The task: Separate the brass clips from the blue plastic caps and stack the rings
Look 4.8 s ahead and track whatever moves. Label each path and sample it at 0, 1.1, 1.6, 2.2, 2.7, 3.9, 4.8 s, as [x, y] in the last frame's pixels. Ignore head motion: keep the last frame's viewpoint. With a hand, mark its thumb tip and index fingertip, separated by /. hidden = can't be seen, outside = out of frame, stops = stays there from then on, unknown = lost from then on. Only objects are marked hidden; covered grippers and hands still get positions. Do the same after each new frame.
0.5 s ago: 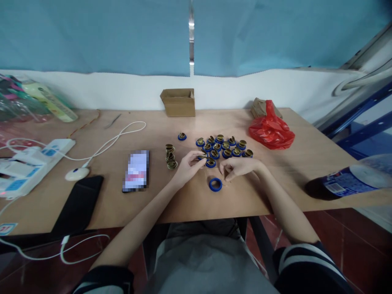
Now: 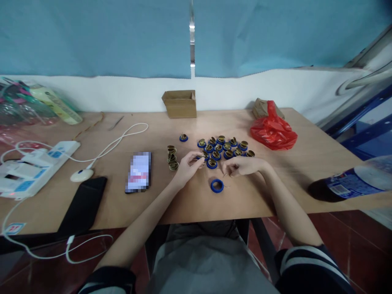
blue cap with brass clip: [198, 158] [198, 160] [199, 160] [199, 161] [200, 161] [209, 163] [206, 163]
left hand: [205, 159]/[202, 156] [206, 160]/[204, 158] [207, 161]/[205, 159] [207, 162]/[205, 159] [207, 162]/[205, 160] [213, 169]/[208, 158] [212, 169]/[203, 154]
right hand: [232, 176]/[226, 176] [226, 175]/[225, 168] [224, 174]/[225, 168] [224, 174]/[226, 170] [224, 173]/[225, 172] [216, 161]/[219, 162] [217, 164]/[220, 166]

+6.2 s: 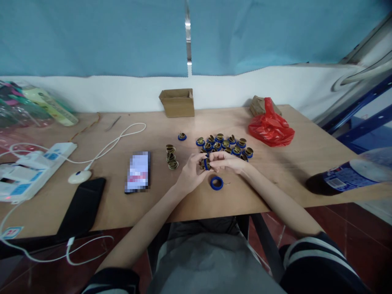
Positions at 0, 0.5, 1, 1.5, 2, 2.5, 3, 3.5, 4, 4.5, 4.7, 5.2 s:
blue cap with brass clip: [206, 164] [205, 164] [205, 161] [204, 162] [202, 162] [203, 163] [203, 163] [203, 163] [203, 159] [205, 161] [205, 161] [199, 160]
left hand: [209, 169]/[203, 154] [210, 169]/[203, 154] [207, 166]/[209, 154] [201, 165]/[208, 159] [199, 165]/[205, 160] [199, 164]/[206, 161] [199, 164]/[206, 161] [201, 164]/[205, 160] [206, 163]/[204, 153] [207, 165]/[206, 152] [207, 165]/[206, 154] [205, 159]/[204, 151]
right hand: [210, 165]/[212, 164] [210, 168]/[211, 165] [207, 169]/[212, 166] [205, 168]/[209, 169] [204, 169]/[206, 169] [204, 168]/[205, 168] [204, 168]/[206, 169] [206, 167]/[209, 171] [204, 163]/[208, 157] [209, 162]/[210, 153] [209, 161]/[210, 153] [217, 145]/[216, 147]

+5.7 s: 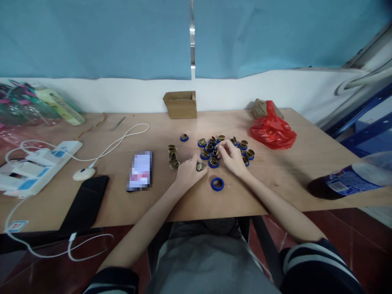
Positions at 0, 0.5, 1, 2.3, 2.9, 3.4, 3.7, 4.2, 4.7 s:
blue plastic ring: [217, 184] [217, 184] [217, 183] [207, 154] [207, 155] [208, 157] [209, 155] [210, 155] [205, 156]
round brass clip: [174, 164] [175, 164] [176, 164] [207, 155] [207, 156] [209, 158] [211, 159] [211, 159] [206, 158]
left hand: [205, 167]/[200, 164] [195, 154]/[193, 150] [178, 164]/[170, 166] [206, 155]/[205, 147] [210, 160]/[212, 155] [211, 163]/[210, 158] [210, 161]/[212, 158] [210, 160]/[212, 160] [208, 159]/[207, 153]
right hand: [219, 146]/[219, 150] [214, 151]/[216, 155] [221, 194]/[216, 181] [211, 159]/[206, 144] [211, 158]/[208, 153] [213, 158]/[207, 155] [213, 155]/[208, 155] [214, 155]/[211, 154] [209, 160]/[211, 159]

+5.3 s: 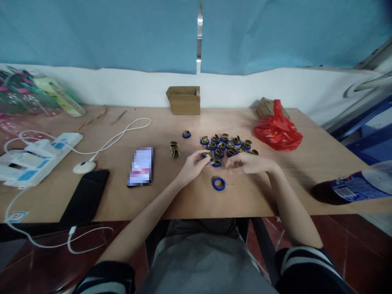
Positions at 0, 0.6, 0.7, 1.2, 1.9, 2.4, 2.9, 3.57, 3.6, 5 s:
blue plastic ring: [207, 156] [207, 157] [207, 157] [207, 157] [212, 161] [212, 163] [213, 165] [211, 164] stops
round brass clip: [208, 155] [207, 156] [208, 157] [208, 157] [212, 160] [214, 163] [211, 165] stops
thin metal pin: [230, 185] [228, 183] [227, 183] [226, 181] [222, 167] [221, 163] [218, 161] hidden hidden hidden
left hand: [211, 158]/[211, 153] [213, 159]/[211, 155] [212, 159]/[211, 155] [213, 159]/[212, 155] [216, 167]/[214, 157] [218, 172]/[215, 158] [218, 174]/[218, 158] [215, 170]/[215, 157] [215, 170]/[215, 157] [211, 166]/[213, 156]
right hand: [227, 173]/[226, 172] [226, 187]/[227, 181] [225, 186]/[227, 180] [228, 184]/[227, 182] [225, 170]/[228, 167] [221, 163]/[227, 160] [217, 163]/[220, 161] [218, 159]/[218, 159] [218, 159]/[218, 160] [211, 170]/[216, 167]

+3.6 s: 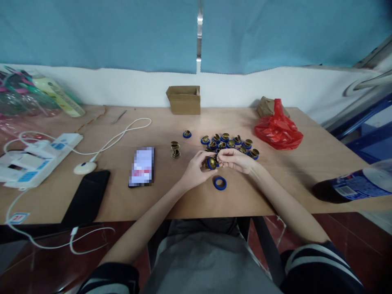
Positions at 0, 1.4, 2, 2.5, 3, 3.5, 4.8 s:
left hand: [216, 169]/[216, 156] [212, 165]/[214, 155] [206, 164]/[214, 151] [206, 163]/[215, 156] [209, 163]/[214, 157] [208, 161]/[211, 151] [215, 171]/[208, 163]
right hand: [219, 158]/[219, 159] [212, 169]/[217, 167] [210, 165]/[212, 165] [210, 165]/[211, 166] [209, 167]/[212, 166] [209, 166]/[209, 161] [224, 145]/[224, 146]

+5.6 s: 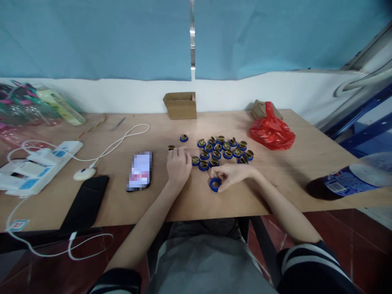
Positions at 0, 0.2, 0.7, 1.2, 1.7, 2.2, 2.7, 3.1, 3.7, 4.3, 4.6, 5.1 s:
blue plastic ring: [215, 183] [211, 176] [206, 156] [204, 158] [206, 156] [206, 157] [205, 157] [205, 156] [206, 158] [206, 156] [208, 156] [207, 159]
round brass clip: [180, 155] [183, 154] [187, 154] [204, 158] [206, 155] [205, 157] [205, 156] [205, 156] [206, 157] [206, 156] [208, 156] [207, 159]
left hand: [188, 154]/[187, 150] [177, 157]/[170, 152] [194, 155]/[189, 152] [203, 163]/[203, 152] [202, 159]/[200, 147] [202, 158]/[200, 147] [203, 160]/[200, 148] [203, 159]/[200, 148] [205, 161]/[203, 149] [205, 159]/[203, 148] [204, 156]/[207, 153] [204, 157]/[205, 158]
right hand: [218, 193]/[215, 181] [213, 185]/[211, 177] [205, 164]/[204, 153] [205, 165]/[202, 151] [206, 162]/[204, 150] [204, 165]/[203, 152] [205, 165]/[202, 152] [209, 162]/[203, 152] [211, 162]/[203, 152] [210, 160]/[202, 150] [213, 160]/[204, 150] [212, 158]/[206, 156]

